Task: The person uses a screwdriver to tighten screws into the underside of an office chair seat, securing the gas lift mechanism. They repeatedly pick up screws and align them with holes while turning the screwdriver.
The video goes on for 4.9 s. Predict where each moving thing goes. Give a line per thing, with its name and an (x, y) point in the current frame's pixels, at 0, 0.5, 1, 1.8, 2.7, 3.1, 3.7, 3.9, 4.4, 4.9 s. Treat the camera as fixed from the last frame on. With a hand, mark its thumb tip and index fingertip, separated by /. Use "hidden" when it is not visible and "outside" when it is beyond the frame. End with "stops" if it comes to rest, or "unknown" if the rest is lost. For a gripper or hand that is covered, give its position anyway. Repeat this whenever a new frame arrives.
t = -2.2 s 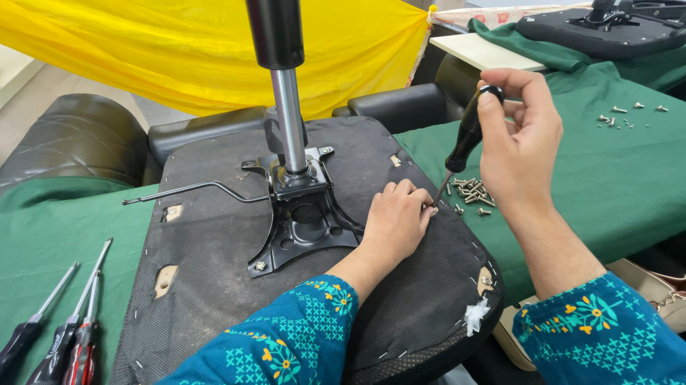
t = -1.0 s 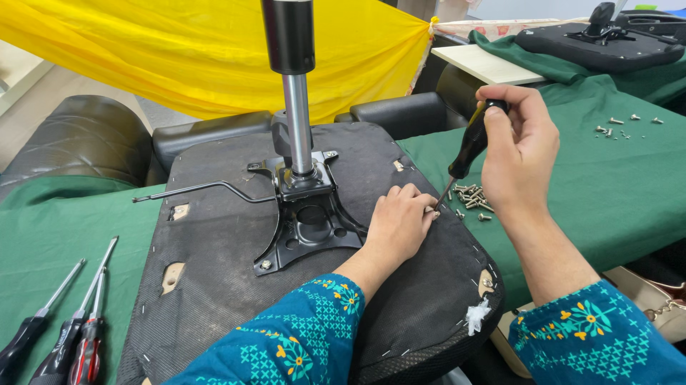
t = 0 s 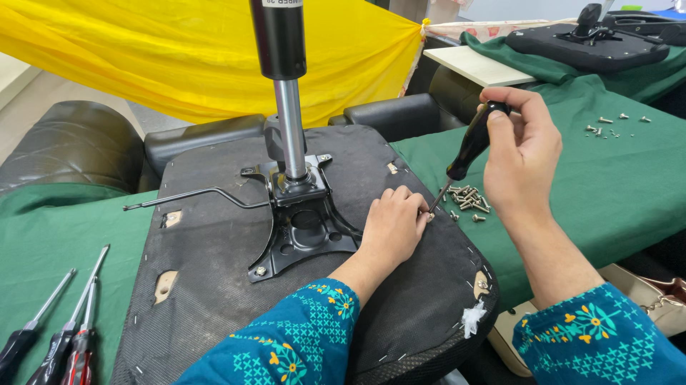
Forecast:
right hand: (492, 110)/(491, 92) (495, 113)/(490, 98) (487, 109)/(486, 90) (479, 113)/(484, 96) (479, 112)/(484, 96) (496, 113)/(498, 95) (480, 117)/(492, 97) (474, 115)/(485, 101) (476, 112)/(486, 104) (478, 118)/(487, 105)

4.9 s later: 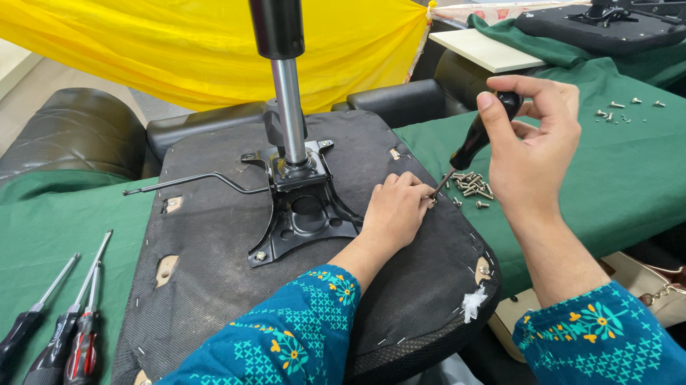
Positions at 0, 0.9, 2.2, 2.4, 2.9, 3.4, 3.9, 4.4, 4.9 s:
black-handled screwdriver: (471, 144) (469, 141) (471, 145) (476, 141) (477, 140) (477, 140) (534, 99) (451, 174) (444, 186)
right hand: (485, 98)/(495, 85) (496, 95)/(499, 77) (488, 98)/(506, 87) (513, 97)/(524, 73) (515, 99)/(530, 71) (507, 95)/(525, 68) (570, 82)/(622, 72) (460, 177)/(445, 169) (443, 190)/(431, 178)

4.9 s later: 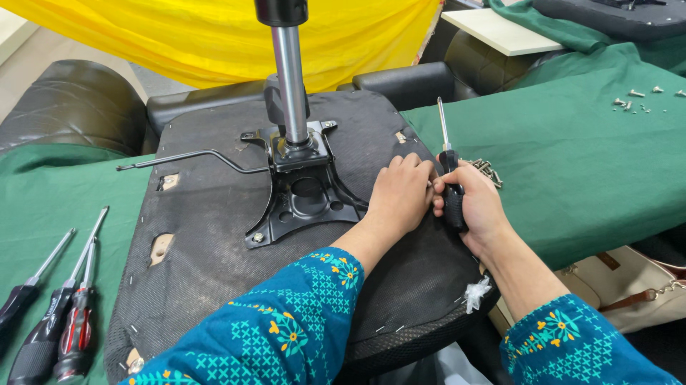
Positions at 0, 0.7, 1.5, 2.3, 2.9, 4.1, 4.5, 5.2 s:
black-handled screwdriver: (450, 170) (469, 164) (461, 160) (456, 154) (457, 156) stops
left hand: (431, 188)/(426, 179) (432, 186)/(441, 182) (437, 189)/(431, 178) (353, 172)/(320, 118) (334, 177)/(282, 119) stops
right hand: (449, 174)/(438, 161) (462, 163)/(457, 155) (439, 178)/(455, 173) (435, 182)/(461, 165) (435, 182)/(460, 169) (434, 184)/(454, 172) stops

